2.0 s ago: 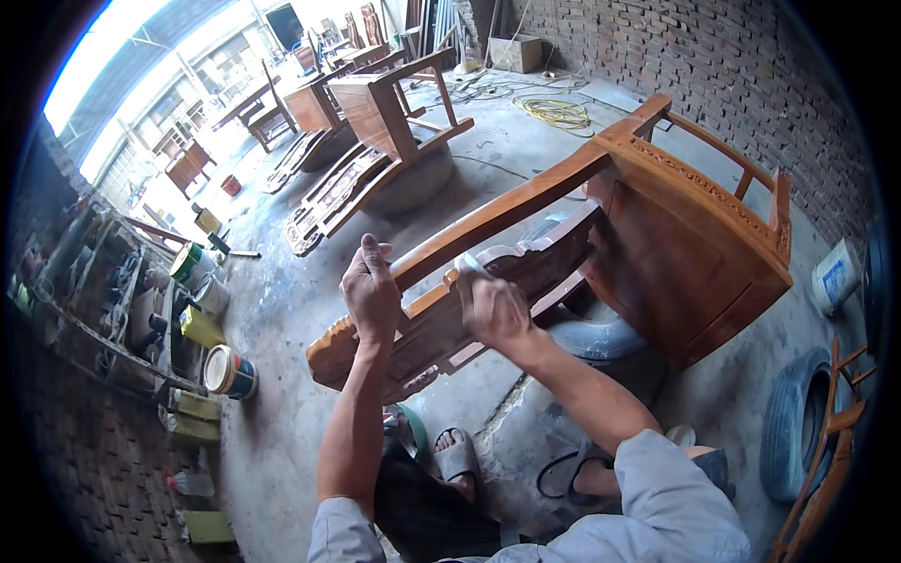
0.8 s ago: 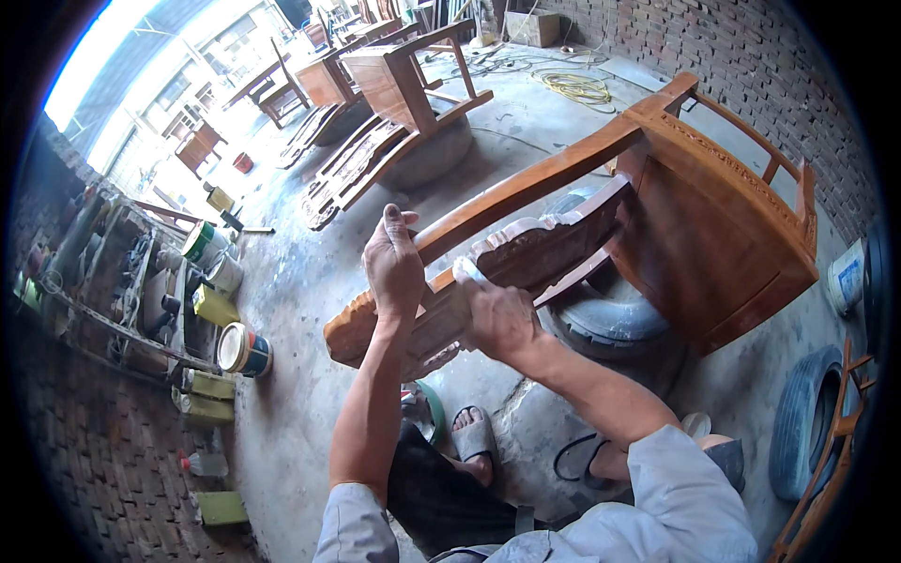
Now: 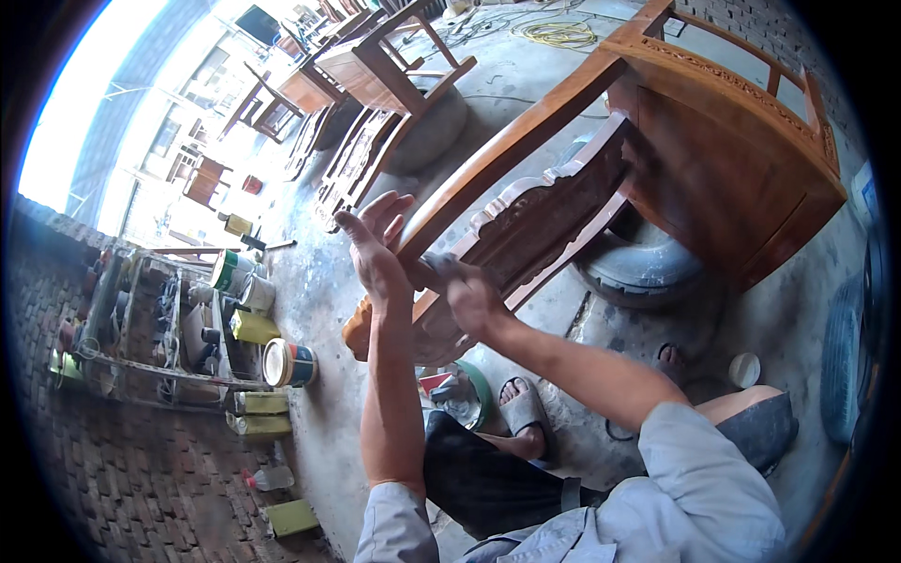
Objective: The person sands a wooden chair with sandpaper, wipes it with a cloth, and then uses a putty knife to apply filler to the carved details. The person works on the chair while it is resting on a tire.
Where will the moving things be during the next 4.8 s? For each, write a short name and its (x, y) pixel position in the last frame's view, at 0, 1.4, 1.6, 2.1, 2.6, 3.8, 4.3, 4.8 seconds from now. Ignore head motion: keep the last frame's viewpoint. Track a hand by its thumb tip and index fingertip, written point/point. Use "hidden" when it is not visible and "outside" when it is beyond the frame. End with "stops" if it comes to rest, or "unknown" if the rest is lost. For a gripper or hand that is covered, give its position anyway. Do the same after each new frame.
folded pale sandpaper: (441, 266) (461, 264) (453, 265) (476, 249) (486, 221) (422, 311) (427, 334) (426, 353)
left hand: (333, 218)/(392, 196) (344, 218)/(398, 204) (349, 208)/(401, 196) (352, 214)/(399, 207) (356, 211)/(403, 205) (319, 320)/(368, 309) (318, 331)/(369, 319) (319, 333)/(370, 320)
right hand: (446, 264)/(430, 263) (469, 280)/(459, 262) (462, 293)/(449, 266) (485, 276)/(482, 259) (494, 254)/(490, 230) (440, 338)/(446, 333) (427, 325)/(415, 328) (423, 340)/(400, 344)

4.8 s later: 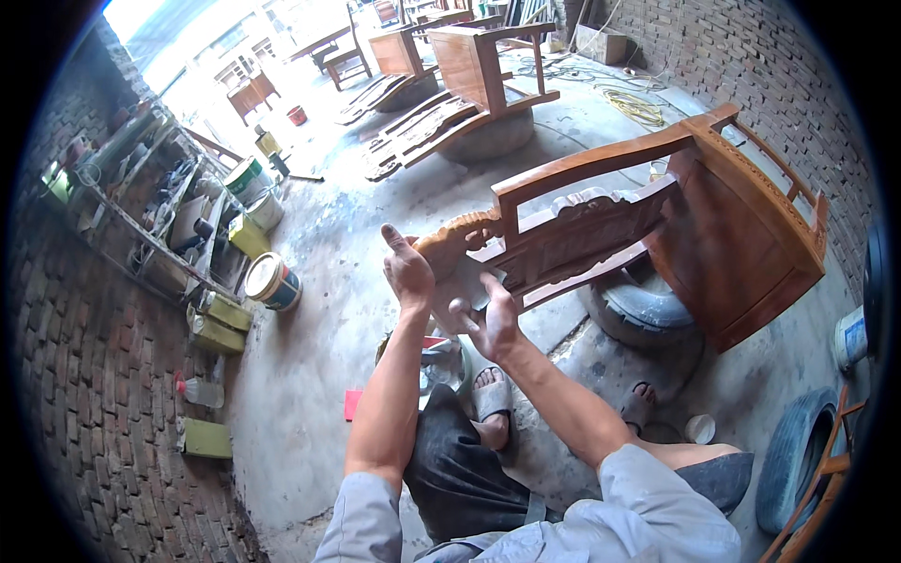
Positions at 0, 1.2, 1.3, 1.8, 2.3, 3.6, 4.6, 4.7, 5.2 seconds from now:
folded pale sandpaper: (477, 283) (498, 247) (497, 251) (493, 230) (495, 231) (444, 248) (456, 244) (454, 248) (471, 246)
left hand: (384, 226)/(423, 243) (386, 220)/(427, 238) (385, 224)/(425, 243) (386, 227)/(425, 242) (389, 225)/(429, 240) (393, 238)/(440, 255) (381, 242)/(430, 254) (378, 242)/(426, 256) (376, 246)/(421, 263)
right hand: (481, 270)/(457, 267) (500, 275)/(497, 251) (498, 279)/(499, 258) (494, 241)/(489, 211) (494, 234)/(486, 218) (452, 264)/(450, 239) (458, 256)/(459, 222) (454, 257)/(455, 226) (468, 252)/(466, 224)

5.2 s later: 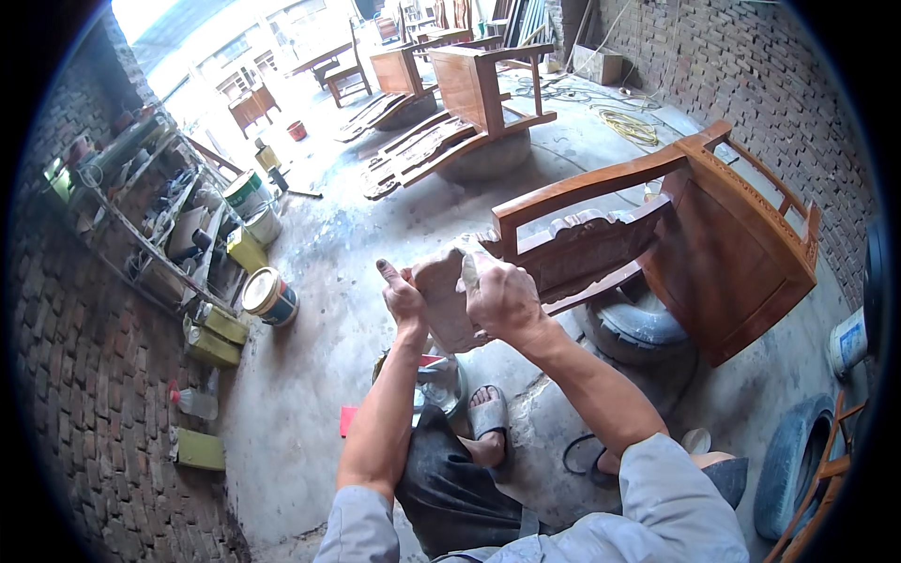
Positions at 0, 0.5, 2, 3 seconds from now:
folded pale sandpaper: (469, 265) (486, 246) (492, 332) (503, 394)
left hand: (376, 264)/(419, 281) (375, 262)/(419, 279) (375, 261)/(415, 284) (440, 410)/(426, 411)
right hand: (466, 271)/(464, 244) (483, 252)/(488, 229) (502, 354)/(495, 331) (508, 406)/(517, 383)

